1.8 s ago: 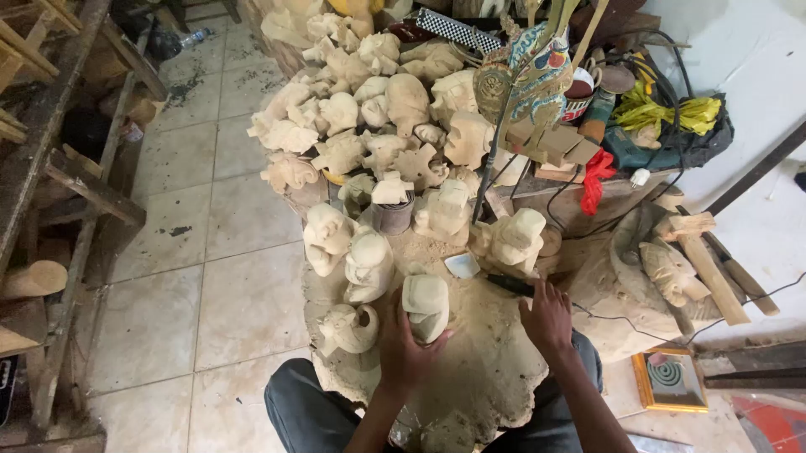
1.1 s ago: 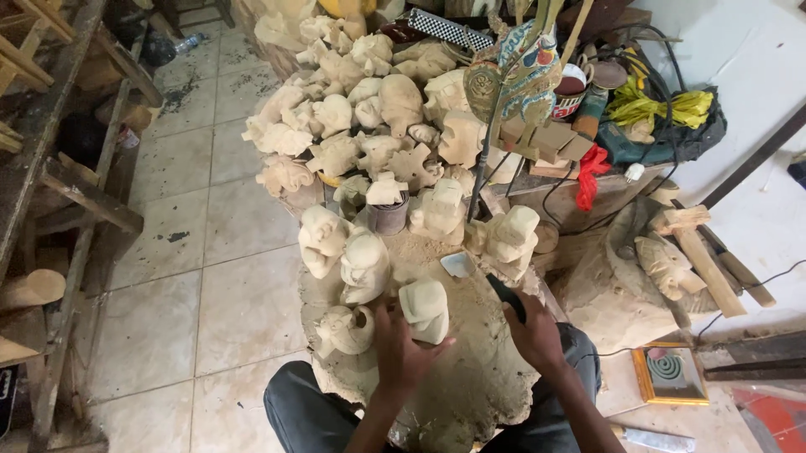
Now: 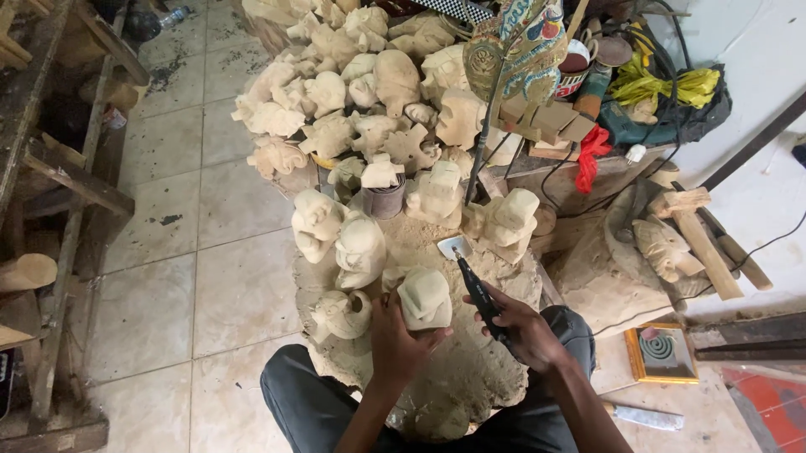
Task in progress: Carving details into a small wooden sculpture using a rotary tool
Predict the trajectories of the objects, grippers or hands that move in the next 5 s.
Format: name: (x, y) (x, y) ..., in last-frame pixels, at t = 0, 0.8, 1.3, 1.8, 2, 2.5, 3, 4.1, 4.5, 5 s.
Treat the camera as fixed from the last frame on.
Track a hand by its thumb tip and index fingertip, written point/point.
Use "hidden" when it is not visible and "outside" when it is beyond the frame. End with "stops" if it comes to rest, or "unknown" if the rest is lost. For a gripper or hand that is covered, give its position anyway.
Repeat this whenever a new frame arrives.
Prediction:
small pale wooden sculpture: (424, 301) (428, 302) (430, 303) (430, 301) (429, 301) (430, 301) (430, 300) (436, 282) stops
black corded rotary tool: (480, 297) (483, 296) (482, 297) (487, 308) (484, 314) (480, 312) (481, 310) (484, 283) (483, 283) (476, 292)
left hand: (450, 331)/(399, 288) (456, 327)/(403, 299) (444, 327)/(416, 270) (446, 330)/(413, 269) (448, 327)/(412, 266) (450, 322)/(412, 270) (451, 323)/(411, 268) (455, 310)/(420, 246) (455, 304)/(418, 242) (452, 298)/(415, 246)
right hand: (495, 321)/(479, 283) (487, 312)/(481, 282) (486, 318)/(483, 297) (482, 312)/(477, 308) (475, 316)/(475, 308) (471, 314)/(471, 305) (472, 314)/(475, 300) (476, 282)/(477, 281) (477, 282)/(476, 283) (466, 296)/(469, 287)

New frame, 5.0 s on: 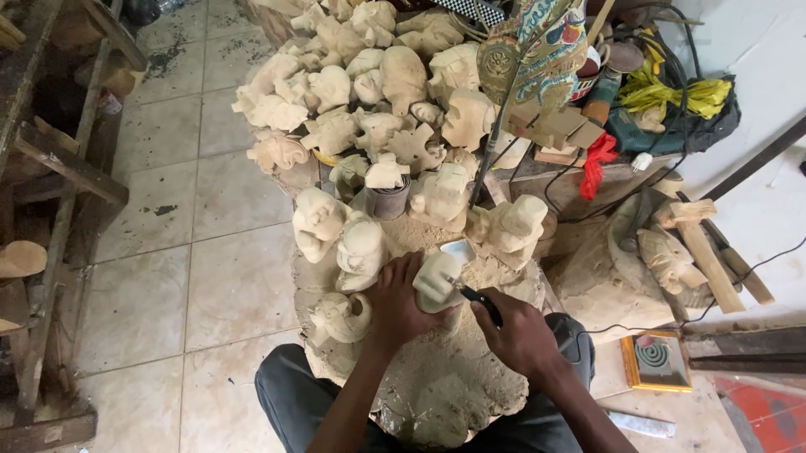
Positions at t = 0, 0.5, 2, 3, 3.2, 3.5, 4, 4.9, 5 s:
black corded rotary tool: (481, 302) (485, 299) (489, 302) (492, 295) (489, 296) (486, 294) (482, 293) (474, 289) (475, 283)
right hand: (472, 306)/(474, 297) (479, 300)/(478, 295) (484, 313)/(479, 291) (488, 304)/(480, 282) (485, 305)/(477, 285) (482, 304)/(473, 284) (479, 304)/(470, 283) (473, 299)/(465, 280) (475, 295)/(466, 276)

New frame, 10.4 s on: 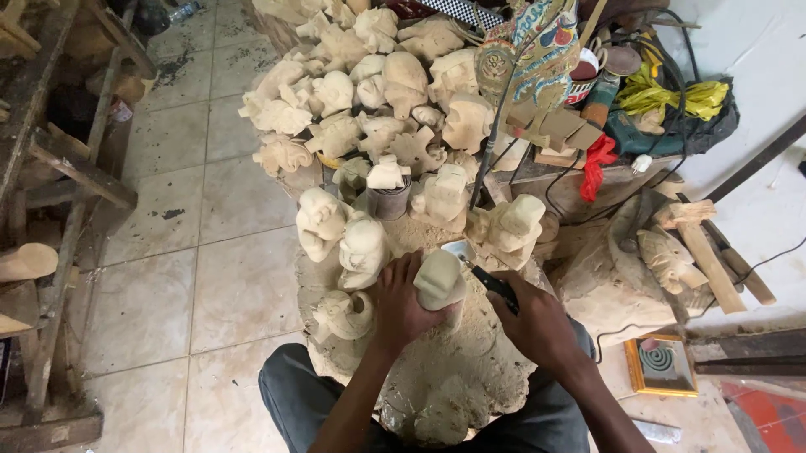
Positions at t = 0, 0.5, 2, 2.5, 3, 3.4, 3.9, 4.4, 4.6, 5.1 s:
left hand: (453, 303)/(419, 250) (462, 304)/(425, 248) (453, 313)/(426, 266) (455, 314)/(427, 262) stops
right hand: (490, 297)/(491, 276) (496, 307)/(502, 289) (500, 301)/(497, 286) (499, 291)/(493, 277) (489, 297)/(481, 283) (494, 294)/(487, 283) (494, 296)/(486, 284) (494, 292)/(487, 281) (496, 289)/(489, 276) (507, 286)/(504, 272)

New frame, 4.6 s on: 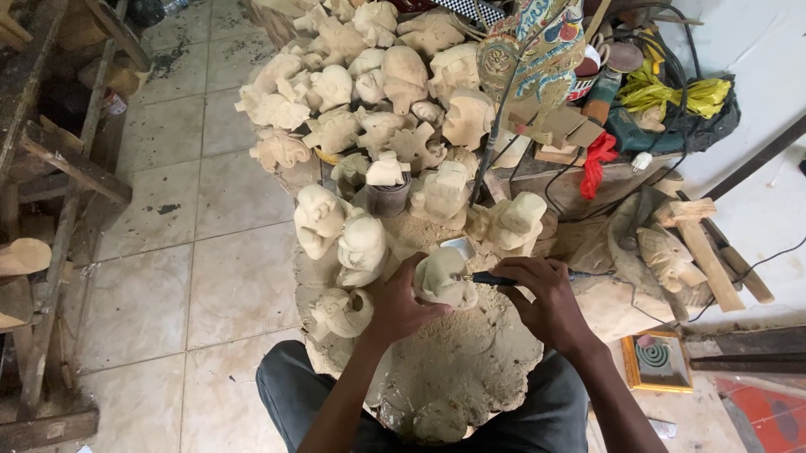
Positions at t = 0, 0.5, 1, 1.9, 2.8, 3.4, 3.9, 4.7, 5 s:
black corded rotary tool: (499, 278) (511, 277) (505, 272) (494, 271) (492, 284) (485, 287) stops
left hand: (454, 309)/(428, 257) (457, 308)/(429, 253) (457, 314)/(434, 260) (456, 316)/(433, 259) (453, 298)/(421, 256) (447, 296)/(428, 250) stops
right hand: (497, 286)/(491, 273) (509, 283)/(506, 269) (502, 280)/(498, 267) (492, 279)/(486, 270) (492, 291)/(484, 282) (484, 294)/(478, 286) stops

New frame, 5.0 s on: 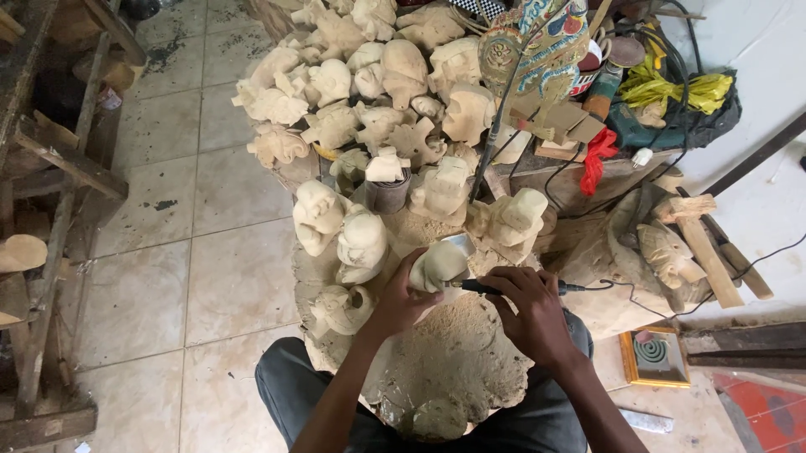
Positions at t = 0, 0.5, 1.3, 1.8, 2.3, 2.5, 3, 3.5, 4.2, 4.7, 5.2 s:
black corded rotary tool: (489, 287) (487, 287) (504, 287) (509, 294) (508, 295) (508, 294) (499, 295) (495, 296) (495, 297) (494, 295) (496, 288)
left hand: (442, 296)/(424, 249) (439, 297)/(426, 248) (444, 296)/(423, 252) (449, 293)/(420, 262) (450, 303)/(452, 242) (445, 304)/(443, 248) (451, 301)/(434, 246) stops
right hand: (487, 294)/(479, 283) (487, 294)/(479, 283) (501, 295)/(496, 281) (502, 304)/(502, 284) (502, 304)/(502, 286) (501, 301)/(502, 285) (493, 304)/(492, 286) (487, 302)/(486, 287) (486, 303)/(485, 286) (490, 301)/(486, 283) (491, 291)/(487, 274)

